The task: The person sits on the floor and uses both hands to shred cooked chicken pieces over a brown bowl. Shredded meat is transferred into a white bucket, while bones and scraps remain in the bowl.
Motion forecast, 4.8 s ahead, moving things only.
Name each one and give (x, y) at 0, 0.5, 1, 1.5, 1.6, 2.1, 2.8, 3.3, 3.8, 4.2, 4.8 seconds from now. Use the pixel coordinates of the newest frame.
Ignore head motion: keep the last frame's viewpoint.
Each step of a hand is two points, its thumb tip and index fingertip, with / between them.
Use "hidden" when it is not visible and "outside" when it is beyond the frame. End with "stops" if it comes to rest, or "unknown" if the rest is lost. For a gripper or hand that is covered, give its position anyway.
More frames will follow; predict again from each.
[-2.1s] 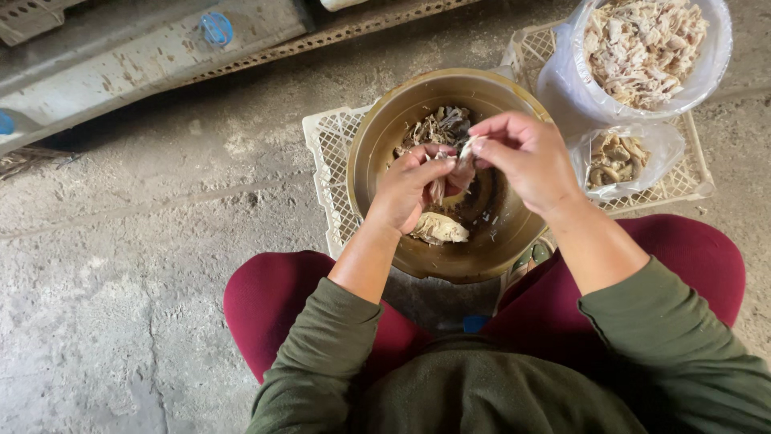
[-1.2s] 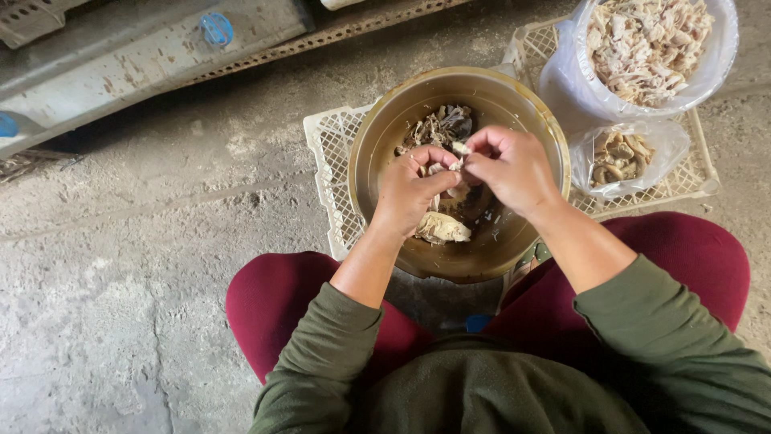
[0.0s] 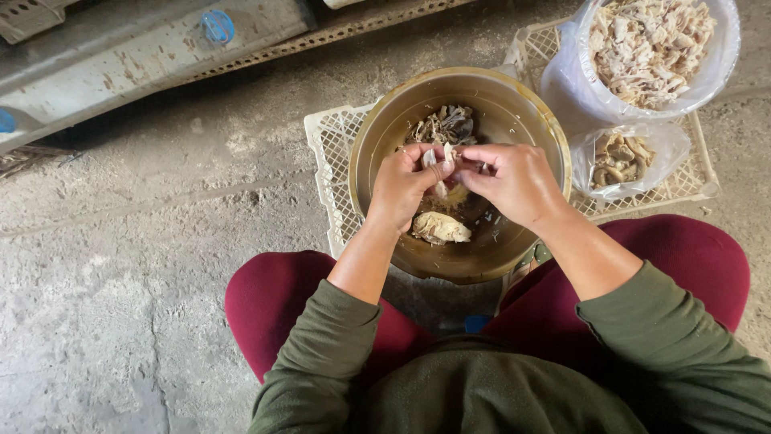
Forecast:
small shredded chicken piece: (443, 160) (454, 159) (451, 155) (456, 162) (456, 158) (456, 162) (466, 154) (464, 157) (477, 147) (462, 154) (463, 158)
left hand: (451, 165)/(449, 157) (454, 171)/(450, 171) (449, 161)/(445, 152) (448, 171)/(451, 169) (445, 170)/(448, 164) (442, 168)/(451, 154) (452, 173)/(447, 152) (452, 170)/(449, 156) (454, 170)/(450, 169) (444, 159)/(441, 144) (450, 170)/(448, 164)
right hand: (461, 175)/(459, 149) (465, 166)/(467, 154) (465, 173)/(465, 162) (464, 174)/(463, 167) (471, 163)/(467, 157) (467, 164)/(465, 150) (466, 167)/(470, 164) (469, 174)/(470, 170) (481, 148)/(482, 151) (466, 168)/(459, 167) (466, 172)/(470, 165)

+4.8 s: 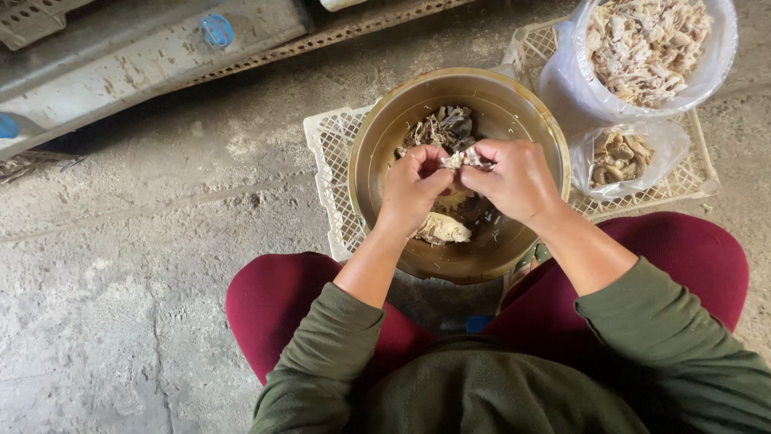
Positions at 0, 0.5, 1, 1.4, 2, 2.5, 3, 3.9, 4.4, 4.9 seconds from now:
small shredded chicken piece: (463, 159) (460, 158) (465, 160) (465, 158) (470, 153) (468, 155) (478, 154) (532, 130) hidden hidden
left hand: (450, 171)/(449, 165) (447, 171)/(445, 158) (449, 179)/(449, 170) (445, 171)/(446, 164) (448, 177)/(447, 170) (451, 177)/(446, 167) (458, 179)/(451, 174) (465, 170)/(460, 160) (441, 169)/(433, 162) (429, 231)/(439, 216)
right hand: (466, 173)/(470, 166) (472, 158)/(471, 155) (467, 176)/(467, 170) (479, 151)/(473, 144) (468, 162)/(470, 158) (472, 166)/(466, 161) (466, 168)/(462, 162) (525, 126)/(526, 118) (605, 62)/(611, 58) (476, 206)/(467, 204)

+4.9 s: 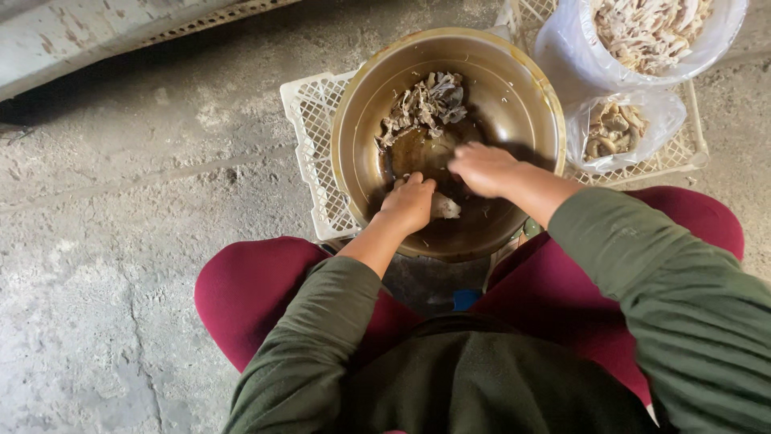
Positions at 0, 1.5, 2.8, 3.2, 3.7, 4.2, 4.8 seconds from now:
large cooked chicken breast piece: (436, 206) (448, 128) (451, 140) (448, 132) (441, 141) stops
left hand: (421, 205)/(431, 190) (434, 163)/(433, 135) (436, 164)/(437, 143) (414, 134)/(412, 118) (445, 156)/(441, 129) (446, 152)/(447, 140) (444, 147)/(439, 140)
right hand: (470, 178)/(460, 176) (446, 160)/(463, 96) (445, 158)/(448, 144) (479, 120)/(472, 112) (462, 155)/(456, 134) (465, 152)/(463, 138) (469, 143)/(466, 131)

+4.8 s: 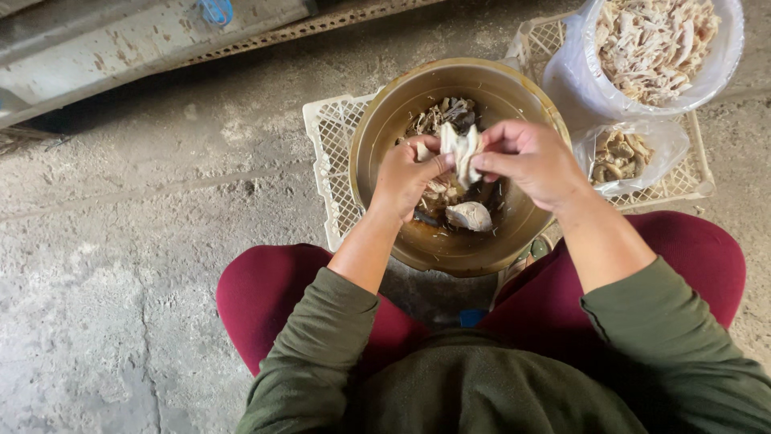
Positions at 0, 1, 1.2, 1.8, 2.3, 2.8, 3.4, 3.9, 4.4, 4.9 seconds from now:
left hand: (455, 158)/(451, 152) (458, 164)/(457, 149) (460, 174)/(458, 156) (451, 158)/(447, 144) (455, 160)/(455, 152) (458, 159)/(457, 146) (445, 152)/(446, 143) (454, 162)/(460, 153) (455, 161)/(455, 144) (445, 159)/(453, 152)
right hand: (479, 155)/(476, 144) (467, 160)/(466, 150) (469, 166)/(467, 154) (489, 147)/(485, 141) (470, 167)/(473, 159) (476, 159)/(477, 153) (485, 148)/(485, 143) (481, 149)/(477, 142) (473, 157)/(473, 150) (492, 140)/(493, 137)

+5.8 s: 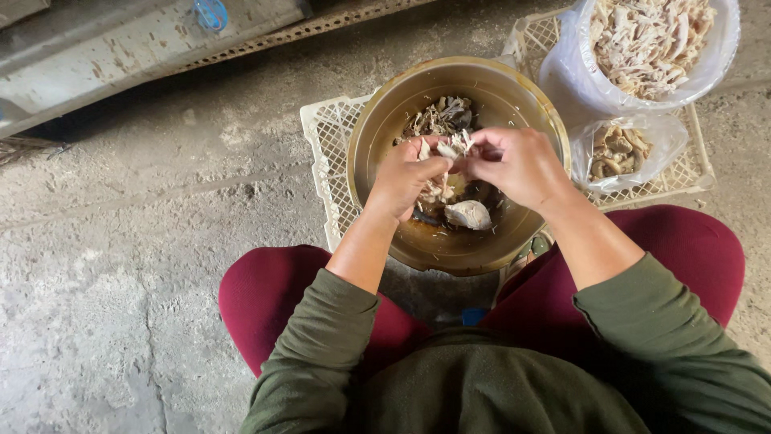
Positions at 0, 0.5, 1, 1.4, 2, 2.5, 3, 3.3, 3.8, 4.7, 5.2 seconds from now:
left hand: (449, 163)/(451, 148) (450, 169)/(447, 152) (452, 169)/(447, 153) (452, 165)/(451, 154) (454, 160)/(447, 148) (454, 168)/(455, 158) (465, 171)/(452, 154) (454, 168)/(448, 153) (449, 162)/(454, 148) (454, 166)/(457, 158) (448, 154)/(449, 153)
right hand: (463, 166)/(466, 149) (472, 150)/(473, 145) (470, 166)/(469, 154) (469, 164)/(467, 147) (479, 145)/(476, 133) (479, 136)/(478, 125) (475, 160)/(460, 134) (468, 162)/(458, 139) (476, 143)/(470, 130) (469, 158)/(463, 132) (486, 143)/(485, 125)

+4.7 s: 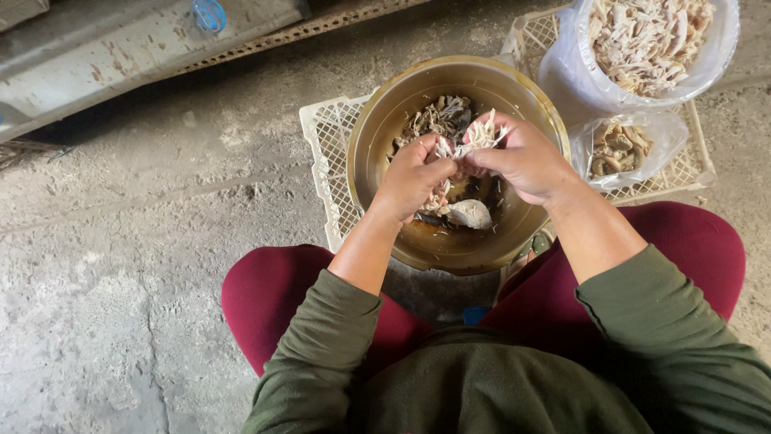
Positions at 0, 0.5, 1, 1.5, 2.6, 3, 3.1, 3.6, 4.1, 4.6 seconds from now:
large cooked chicken breast piece: (453, 152) (440, 155) (445, 172) (442, 168) (449, 145) (447, 134) (425, 134) (453, 141) (446, 138) (443, 143)
left hand: (454, 164)/(457, 156) (448, 153)/(449, 151) (447, 146)/(459, 151) (431, 150)/(448, 153) (449, 161)/(446, 134) (440, 147)/(436, 130) (428, 140)/(424, 125) (457, 155)/(454, 138) (438, 144)/(441, 134) (446, 150)/(448, 134)
right hand: (470, 156)/(464, 130) (486, 141)/(486, 123) (465, 154)/(464, 140) outside (466, 164)/(460, 136) (479, 136)/(477, 121) (495, 117)/(494, 108) (470, 154)/(461, 126) (488, 118)/(486, 107) (466, 154)/(463, 142)

